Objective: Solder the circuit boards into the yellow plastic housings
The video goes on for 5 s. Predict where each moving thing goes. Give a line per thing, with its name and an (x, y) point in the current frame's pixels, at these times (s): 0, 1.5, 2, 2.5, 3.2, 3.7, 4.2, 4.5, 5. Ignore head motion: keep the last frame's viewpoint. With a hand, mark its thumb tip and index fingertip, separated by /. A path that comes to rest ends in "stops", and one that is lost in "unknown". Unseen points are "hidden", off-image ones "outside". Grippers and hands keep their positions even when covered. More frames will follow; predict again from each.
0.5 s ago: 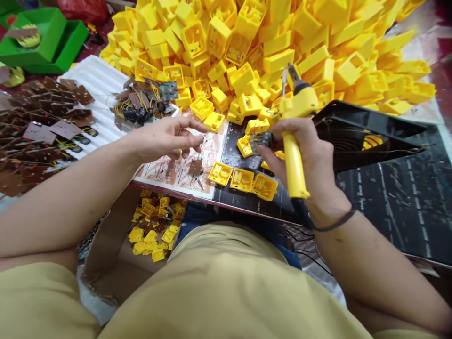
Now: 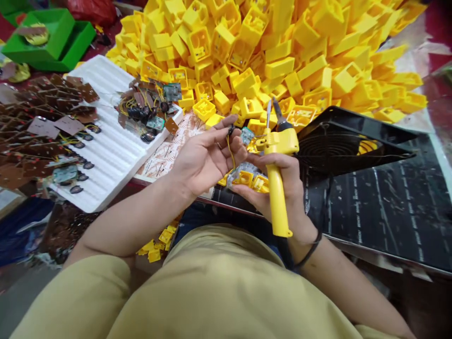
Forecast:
yellow soldering gun: (277, 160) hidden (303, 222) (306, 218) (310, 211) (309, 210) (289, 209) (304, 209) (319, 192)
left hand: (226, 131)/(233, 118) (225, 178)/(226, 180) (227, 180)/(224, 184) (227, 180)/(223, 183) (221, 181)/(225, 178) (228, 175)/(226, 178) (227, 175)/(225, 179) (227, 174)/(225, 178) (230, 173)/(227, 170)

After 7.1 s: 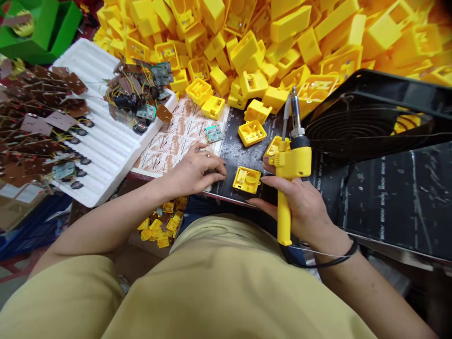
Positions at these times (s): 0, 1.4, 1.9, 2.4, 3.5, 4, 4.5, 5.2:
yellow soldering gun: (290, 171) (335, 204) (309, 221) (299, 216) hidden (297, 210) (327, 153) (260, 113)
yellow plastic housing: (251, 133) (251, 133) (251, 133) (251, 133) (251, 133) (251, 133) (251, 133) (239, 145)
left hand: (223, 176)/(223, 180) (230, 170)/(227, 172) (223, 179)/(223, 182) (224, 177)/(225, 179) (228, 170)/(229, 172) (227, 171)/(228, 172) (230, 170)/(230, 169) (212, 143)/(213, 145)
right hand: (253, 197)/(260, 180) (322, 210)/(352, 189) (308, 233)/(312, 234) (301, 233)/(313, 235) unknown

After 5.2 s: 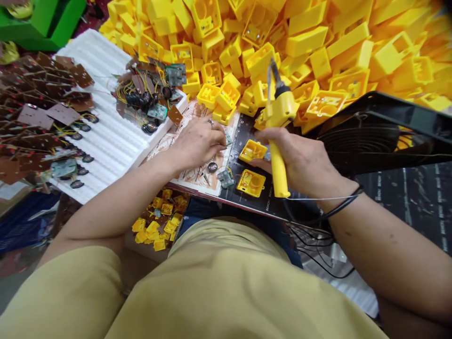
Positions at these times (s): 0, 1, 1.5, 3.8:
yellow soldering gun: (278, 122) (354, 175) (330, 201) hidden
yellow plastic housing: (253, 152) (259, 164) stops
left hand: (223, 147)/(223, 149) (245, 154)/(243, 155) (250, 152)/(249, 152) (246, 158)/(241, 160)
right hand: (252, 159)/(254, 140) (294, 191)/(297, 183) (321, 209)/(344, 198) unknown

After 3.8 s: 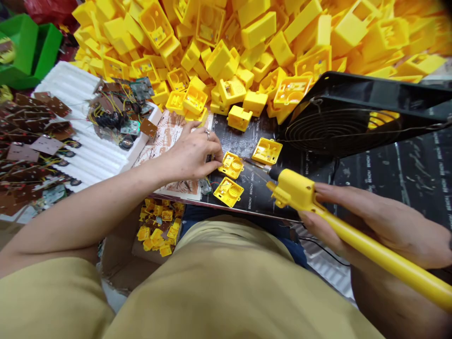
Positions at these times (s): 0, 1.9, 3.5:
yellow plastic housing: (231, 165) (233, 165) (225, 178)
yellow plastic housing: (267, 152) (267, 152) (253, 187)
left hand: (219, 161)/(216, 163) (231, 166)/(237, 156) (224, 190)/(229, 168)

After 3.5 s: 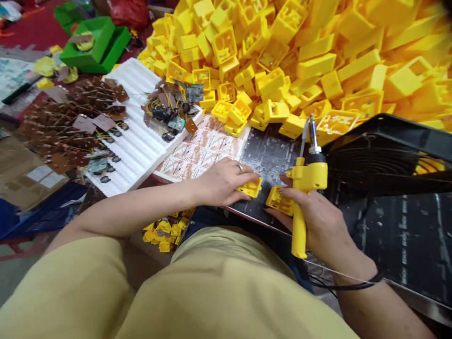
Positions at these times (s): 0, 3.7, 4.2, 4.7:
yellow soldering gun: (305, 186) (343, 222) (335, 224) (327, 226)
left hand: (249, 196)/(257, 177) (239, 160)/(224, 162) (238, 173)/(237, 176) (243, 179)/(243, 181)
right hand: (270, 204)/(276, 189) (333, 230)/(357, 205) unknown

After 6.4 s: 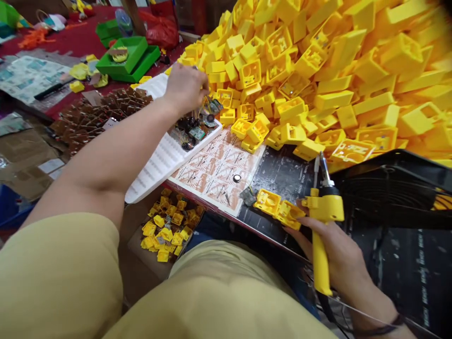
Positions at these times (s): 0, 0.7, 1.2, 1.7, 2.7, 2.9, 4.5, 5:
yellow soldering gun: (322, 218) (326, 211) (332, 168) hidden (333, 183) (345, 194) (362, 224) (391, 297)
yellow plastic housing: (290, 215) (288, 206) (286, 209) (286, 209) (286, 209) (288, 208) (283, 214) (283, 214)
green and brown wired circuit board: hidden (250, 138) (284, 168) hidden (282, 172) (271, 165) stops
brown circuit board with wires: hidden (236, 128) (261, 158) (229, 126) stops
left hand: (207, 93)/(206, 96) (255, 113)/(249, 114) (286, 139)/(281, 142) (237, 113)/(235, 112) (289, 155)/(287, 157) (281, 151)/(279, 154) (270, 201)/(264, 203) (275, 207)/(266, 208)
right hand: (292, 224)/(294, 215) (285, 219)/(297, 207) (289, 175)/(310, 160) unknown

